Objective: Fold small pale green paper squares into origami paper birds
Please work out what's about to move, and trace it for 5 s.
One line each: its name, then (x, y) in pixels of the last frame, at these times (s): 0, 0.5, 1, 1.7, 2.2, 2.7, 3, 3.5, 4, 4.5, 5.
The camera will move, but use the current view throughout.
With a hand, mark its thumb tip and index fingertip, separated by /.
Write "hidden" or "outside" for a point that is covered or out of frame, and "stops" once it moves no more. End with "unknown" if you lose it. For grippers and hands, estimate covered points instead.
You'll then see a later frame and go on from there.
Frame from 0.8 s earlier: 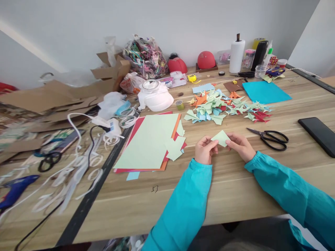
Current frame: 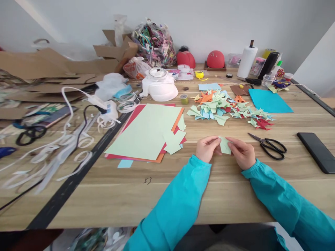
left hand: (223, 139)/(221, 137) (220, 137)/(221, 140) (220, 136)/(221, 136) (220, 135)/(222, 138) (223, 138)/(221, 136) (224, 140)/(223, 140) (223, 137)/(223, 141) (223, 138)/(223, 141) (226, 142)/(223, 140) (226, 142)/(224, 141) (227, 142)/(224, 147)
right hand: (229, 145)/(225, 139) (225, 149)/(223, 140) (226, 146)/(224, 134) (227, 150)/(220, 147) (225, 147)/(222, 144) (223, 146)/(221, 148) (223, 147)/(222, 148) (224, 146)/(222, 147) (223, 146)/(223, 148) stops

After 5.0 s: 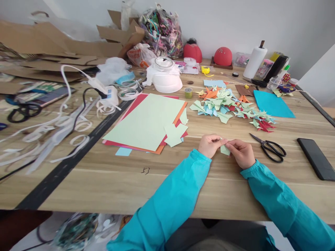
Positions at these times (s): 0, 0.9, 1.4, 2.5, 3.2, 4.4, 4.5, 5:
small pale green folded origami paper: (225, 149) (225, 149) (226, 152) (231, 152) (230, 149) (226, 143) (227, 143) (225, 150)
left hand: (230, 140)/(226, 145) (230, 140)/(225, 146) (232, 143)/(226, 148) (232, 148)/(230, 151) (231, 144)/(230, 147) (228, 137)/(227, 136) (228, 137)/(227, 139) (234, 146)/(229, 148)
right hand: (226, 145)/(225, 148) (229, 144)/(228, 151) (227, 147)/(226, 154) (229, 144)/(227, 152) (231, 144)/(230, 151) (231, 145)/(226, 145) (230, 146)/(227, 147) (227, 148)/(231, 160)

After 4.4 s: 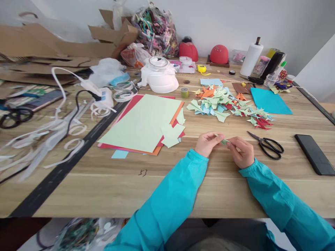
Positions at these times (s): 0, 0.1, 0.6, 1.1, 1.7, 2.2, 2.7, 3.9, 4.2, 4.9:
small pale green folded origami paper: (224, 142) (224, 142) (223, 149) (223, 149) (223, 152) stops
left hand: (225, 136)/(224, 135) (225, 136)/(224, 138) (231, 144)/(226, 147) (227, 138)/(225, 143) (228, 140)/(225, 143) (226, 140)/(224, 145) (227, 136)/(223, 143) (232, 145)/(225, 145) (228, 140)/(222, 145) (228, 138)/(223, 147)
right hand: (228, 144)/(223, 144) (227, 144)/(224, 146) (225, 147)/(228, 158) (225, 147)/(230, 159) (221, 149)/(226, 157) (222, 148)/(228, 159) (222, 148)/(232, 157) (225, 148)/(229, 159) stops

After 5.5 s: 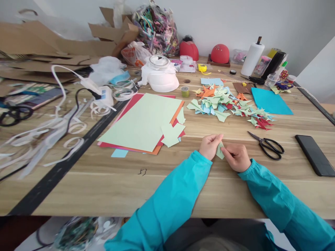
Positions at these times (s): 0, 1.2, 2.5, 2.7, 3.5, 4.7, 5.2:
small pale green folded origami paper: (220, 151) (228, 137) (226, 139) (226, 141) (229, 138) (226, 143) (227, 145)
left hand: (224, 134)/(222, 145) (227, 137)/(226, 135) (229, 140)/(227, 139) (229, 139)/(225, 140) (227, 136)/(225, 138) (228, 140)/(223, 138) (228, 141)/(225, 137)
right hand: (222, 150)/(232, 160) (231, 140)/(229, 138) (230, 142)/(227, 141) (230, 141)/(228, 141) (229, 139)/(229, 134) (229, 141)/(230, 136) (232, 141)/(231, 140)

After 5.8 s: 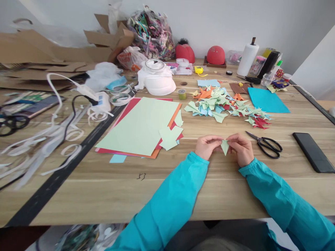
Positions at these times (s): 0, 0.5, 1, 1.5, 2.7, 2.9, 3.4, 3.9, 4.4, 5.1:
left hand: (225, 142)/(223, 139) (227, 142)/(225, 140) (228, 143)/(225, 140) (227, 142)/(225, 144) (227, 142)/(226, 138) (226, 141)/(225, 139) (225, 139)/(223, 138) (227, 141)/(225, 140) (227, 146)/(221, 146) (228, 145)/(222, 139)
right hand: (228, 142)/(228, 141) (228, 142)/(227, 142) (227, 140)/(227, 145) (225, 141)/(226, 147) (231, 135)/(230, 147) (230, 136)/(229, 148) (227, 139)/(226, 149) (229, 138)/(227, 145) (230, 138)/(228, 142) (230, 137)/(229, 139)

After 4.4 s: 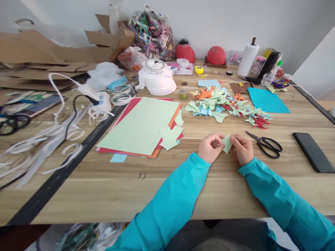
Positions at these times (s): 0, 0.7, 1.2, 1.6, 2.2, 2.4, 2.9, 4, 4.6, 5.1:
left hand: (227, 146)/(221, 146) (228, 145)/(222, 139) (228, 145)/(228, 142) (227, 145)/(227, 144) (224, 141)/(223, 140) (223, 141)/(223, 140) (223, 140)/(222, 139) (227, 145)/(225, 141) (228, 141)/(225, 141) (225, 145)/(226, 137)

